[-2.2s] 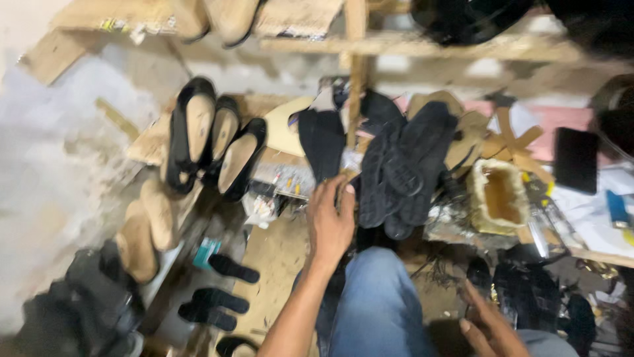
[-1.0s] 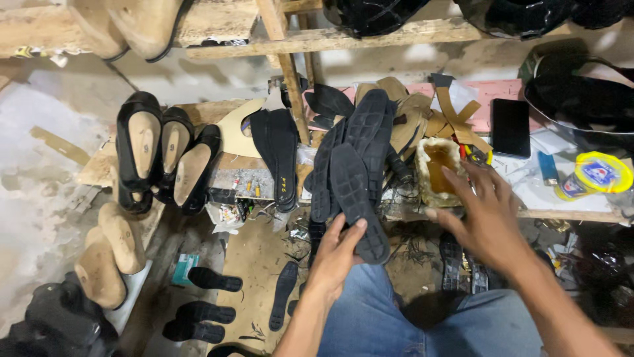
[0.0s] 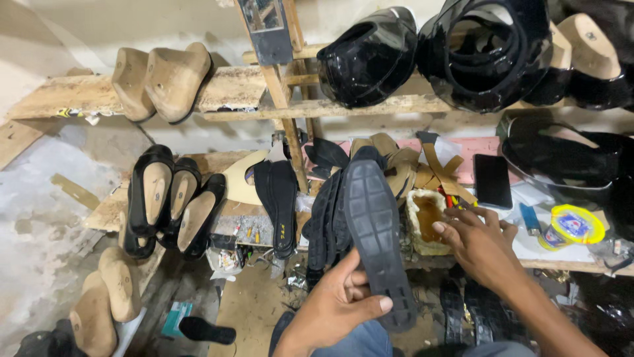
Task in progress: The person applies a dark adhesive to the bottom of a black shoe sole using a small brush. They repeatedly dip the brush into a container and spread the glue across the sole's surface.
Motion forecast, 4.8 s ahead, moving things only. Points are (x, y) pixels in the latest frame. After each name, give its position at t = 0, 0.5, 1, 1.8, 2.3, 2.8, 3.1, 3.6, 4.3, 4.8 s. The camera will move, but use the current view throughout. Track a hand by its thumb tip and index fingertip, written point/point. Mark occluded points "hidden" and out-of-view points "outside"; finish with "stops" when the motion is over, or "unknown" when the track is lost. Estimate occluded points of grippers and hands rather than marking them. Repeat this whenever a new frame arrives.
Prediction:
black rubber shoe sole: (381, 246) (388, 263) (379, 254) (369, 250) (377, 232) (351, 211) (348, 207) (370, 222) (360, 281) (370, 285)
left hand: (387, 305)/(379, 241) (372, 275)/(380, 238) (370, 262)/(369, 231) (360, 252)/(366, 230) (363, 224)/(363, 211) (372, 223)/(335, 202) (377, 223)/(331, 201) (364, 213)/(329, 179) (366, 280)/(354, 238) (371, 299)/(372, 247)
right hand: (441, 232)/(442, 222) (440, 235)/(440, 229) (443, 239)/(443, 229) (420, 271)/(390, 253) (423, 263)/(390, 236) (431, 270)/(398, 235) (429, 280)/(390, 248) (408, 253)/(436, 198) (406, 239)/(419, 211) (430, 256)/(412, 232)

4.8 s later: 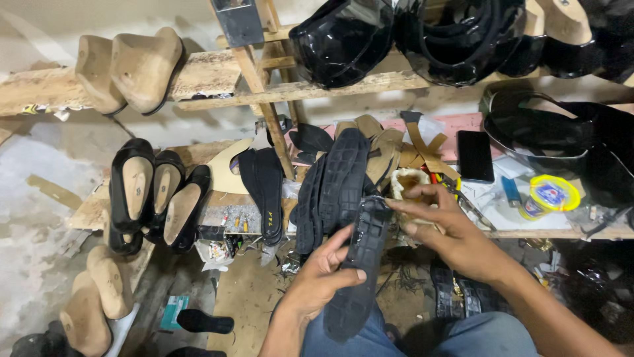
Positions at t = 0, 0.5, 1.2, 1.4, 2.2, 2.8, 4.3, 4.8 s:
black rubber shoe sole: (360, 266) (363, 270) (354, 250) (355, 247) (375, 259) (367, 245) (337, 195) (360, 245)
left hand: (360, 279)/(360, 228) (367, 286)/(366, 227) (360, 256)/(351, 219) (357, 257)/(349, 217) (376, 270)/(368, 225) (374, 261)/(358, 204) (321, 205)/(292, 170) (360, 228)/(361, 208)
right hand: (415, 233)/(397, 211) (421, 241)/(376, 224) (405, 222)/(407, 196) (401, 213)/(418, 204) (415, 229)/(384, 214) (420, 228)/(391, 224) (414, 225)/(423, 213) (415, 237)/(377, 226)

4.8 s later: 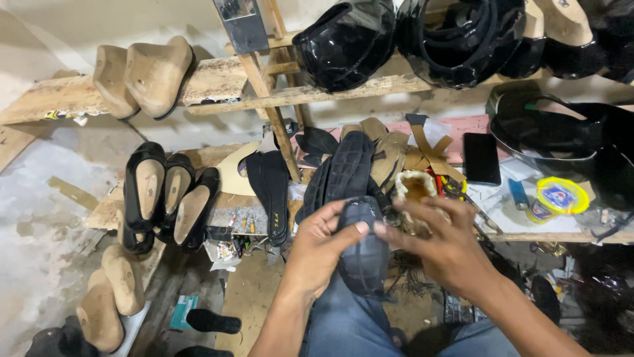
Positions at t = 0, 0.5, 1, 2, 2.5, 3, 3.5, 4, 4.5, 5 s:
black rubber shoe sole: (363, 246) (369, 240) (365, 254) (355, 250) (374, 269) (378, 260) (353, 239) (351, 245) (354, 241) (365, 238)
left hand: (363, 229)/(364, 209) (371, 251)/(343, 210) (365, 253)/(355, 211) (344, 239)/(344, 214) (371, 281)/(367, 210) (336, 216)/(361, 203) (304, 209)/(335, 200) (305, 227)/(351, 204) (302, 218)/(357, 201) (310, 216)/(355, 197)
right hand: (418, 239)/(380, 227) (408, 239)/(397, 194) (419, 263)/(383, 257) (429, 188)/(413, 194) (433, 234)/(381, 210) (426, 259)/(359, 238) (395, 262)/(378, 216) (400, 272)/(385, 224) (411, 231)/(403, 209) (417, 282)/(358, 249)

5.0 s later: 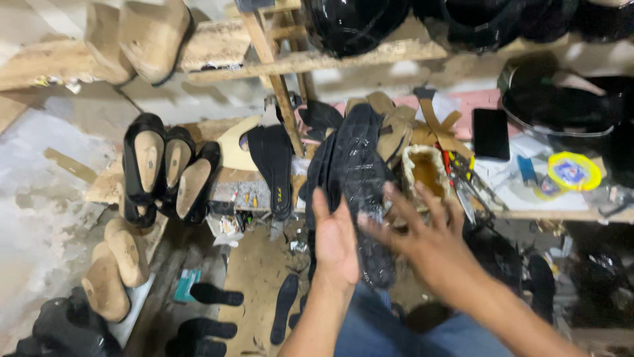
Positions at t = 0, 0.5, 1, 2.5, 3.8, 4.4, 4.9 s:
black rubber shoe sole: (369, 213) (409, 236) (586, 345) hidden hidden hidden hidden
black rubber shoe sole: (357, 134) (357, 134) (357, 134) (326, 189) (352, 207) (365, 207) (377, 219)
left hand: (314, 191)/(361, 172) (368, 199)/(426, 196) (342, 188)/(349, 180) (322, 185)/(321, 179) (353, 208)/(354, 192) (362, 207)/(366, 189) (373, 222)/(371, 192)
right hand: (421, 257)/(363, 224) (448, 250)/(464, 210) (624, 313)/outside (455, 229)/(460, 191) (437, 194)/(441, 189) (420, 233)/(385, 215) (421, 228)/(392, 203)

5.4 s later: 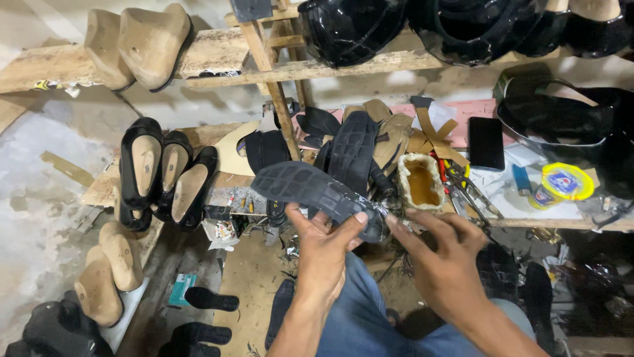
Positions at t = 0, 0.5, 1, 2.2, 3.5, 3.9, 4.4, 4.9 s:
black rubber shoe sole: (322, 196) (362, 191) (354, 239) (361, 267) (358, 246) (372, 240) stops
left hand: (359, 216)/(314, 197) (338, 206)/(301, 168) (359, 240)/(338, 202) (363, 276)/(361, 216) (360, 256)/(345, 218) (372, 259)/(367, 215) (372, 253)/(370, 211) (376, 253)/(370, 209)
right hand: (413, 252)/(385, 234) (407, 232)/(419, 191) (384, 249)/(393, 195) (416, 236)/(385, 224) (422, 188)/(428, 179) (413, 228)/(381, 214) (416, 238)/(387, 224) (416, 231)/(381, 217)

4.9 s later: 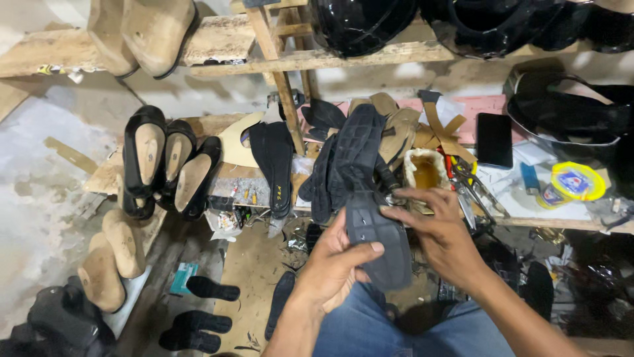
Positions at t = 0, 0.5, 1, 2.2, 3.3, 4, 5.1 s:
black rubber shoe sole: (376, 233) (338, 204) (321, 201) (375, 220) (379, 265) (360, 255) (364, 248)
left hand: (379, 248)/(374, 204) (361, 223)/(315, 186) (347, 215)/(296, 188) (375, 224)/(375, 203) (382, 273)/(369, 207) (359, 260)/(340, 208) (320, 198)/(353, 197)
right hand: (420, 228)/(385, 212) (423, 257)/(394, 234) (390, 267)/(368, 246) (398, 236)/(414, 180) (423, 214)/(381, 193) (432, 191)/(434, 189) (418, 273)/(372, 255)

